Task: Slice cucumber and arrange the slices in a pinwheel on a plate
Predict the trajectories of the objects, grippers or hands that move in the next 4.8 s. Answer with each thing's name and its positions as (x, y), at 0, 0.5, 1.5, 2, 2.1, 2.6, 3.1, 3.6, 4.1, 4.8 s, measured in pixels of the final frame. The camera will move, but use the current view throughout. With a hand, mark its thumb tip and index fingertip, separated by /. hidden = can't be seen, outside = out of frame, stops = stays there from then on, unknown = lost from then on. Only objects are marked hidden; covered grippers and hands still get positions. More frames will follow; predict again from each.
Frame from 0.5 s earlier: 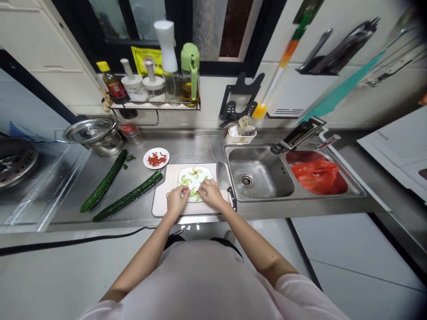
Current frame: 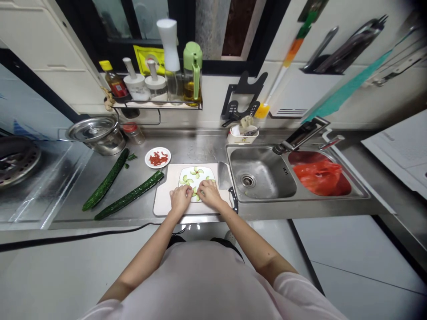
left hand: (191, 191)/(191, 190) (195, 192)/(194, 192) (193, 191)/(193, 190) (195, 192)/(194, 191) (194, 191)/(194, 190) (184, 189)/(185, 188) (185, 191)/(186, 191) (185, 189)/(185, 188) (183, 188)/(183, 187) (179, 188)/(179, 187)
right hand: (198, 192)/(198, 194) (198, 192)/(199, 193) (199, 189)/(199, 191) (198, 191)/(199, 192) (199, 190)/(199, 191) (212, 180)/(211, 182) (200, 169)/(199, 171) (179, 159)/(178, 161) (165, 158)/(164, 160) (161, 155)/(159, 156)

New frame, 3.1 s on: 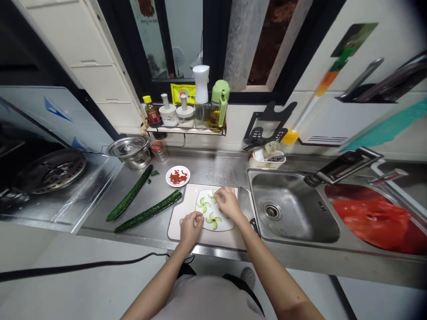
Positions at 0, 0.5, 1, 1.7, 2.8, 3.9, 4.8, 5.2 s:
small red chili piece: hidden hidden hidden (179, 173) (200, 195) (204, 198) (204, 202) (203, 203)
left hand: (201, 217)/(202, 217) (200, 215)/(201, 214) (199, 213)/(199, 212) (195, 214)/(195, 212) (201, 196)/(200, 199) (203, 200)/(204, 201) (197, 202)/(196, 201) (199, 202)/(198, 202)
right hand: (219, 196)/(217, 198) (198, 182)/(196, 183) (184, 178)/(183, 180) (180, 175)/(179, 175) (201, 194)/(201, 194) (207, 199)/(206, 200) (205, 203)/(205, 205) (204, 203)/(205, 206)

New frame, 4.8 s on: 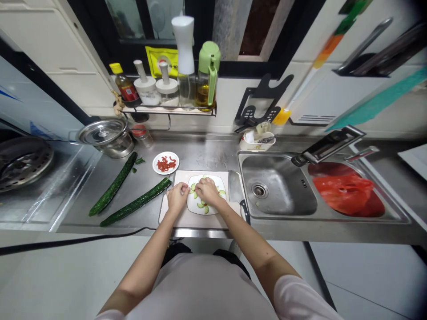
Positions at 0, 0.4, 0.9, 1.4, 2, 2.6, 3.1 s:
left hand: (188, 189)/(187, 188) (190, 189)/(189, 189) (192, 189)/(191, 190) (192, 190)/(191, 190) (192, 189)/(191, 189) (183, 190)/(182, 189) (186, 199)/(184, 196)
right hand: (197, 189)/(196, 191) (196, 189)/(196, 191) (196, 189)/(196, 191) (196, 188)/(196, 191) (196, 188)/(196, 190) (227, 183)/(225, 183) (227, 203)/(225, 200)

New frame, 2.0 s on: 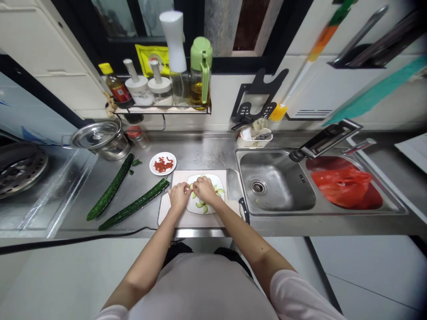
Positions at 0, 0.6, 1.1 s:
left hand: (190, 189)/(189, 188) (182, 190)/(180, 189) (185, 199)/(183, 196)
right hand: (194, 187)/(195, 190) (225, 181)/(223, 182) (226, 202)/(224, 198)

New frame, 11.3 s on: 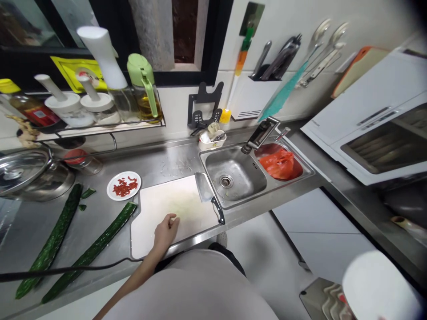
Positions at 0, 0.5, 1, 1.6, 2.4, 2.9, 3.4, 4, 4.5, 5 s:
white square plate: hidden (277, 202) (235, 187) (190, 170) (175, 165) stops
long cucumber with a cut end: (93, 251) (93, 251) (93, 251) (93, 251) (93, 251) (93, 251) (93, 251) (93, 251) (100, 242) (99, 243)
left hand: (177, 218)/(176, 217) (179, 217)/(177, 217) (176, 214)/(176, 215) (177, 179)/(176, 180) (162, 176)/(164, 177) (162, 176)/(162, 174) (162, 176)/(161, 174) (158, 180)/(156, 177) (124, 209)/(121, 206) (128, 219)/(121, 207)

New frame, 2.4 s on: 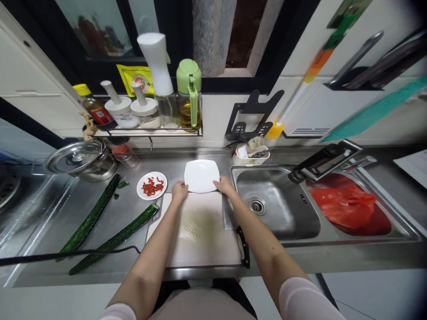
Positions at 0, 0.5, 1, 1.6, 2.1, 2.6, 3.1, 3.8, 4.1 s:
long cucumber with a cut end: (116, 241) (116, 241) (116, 241) (116, 241) (118, 236) (118, 237) (116, 238) (154, 240) (154, 239)
left hand: (186, 186)/(188, 186) (186, 186)/(186, 183) (187, 185)/(186, 182) (181, 191)/(180, 186) (143, 213)/(142, 208) (145, 224)/(142, 209) (143, 225)/(143, 210) (180, 238)/(184, 221) (181, 239)/(186, 222)

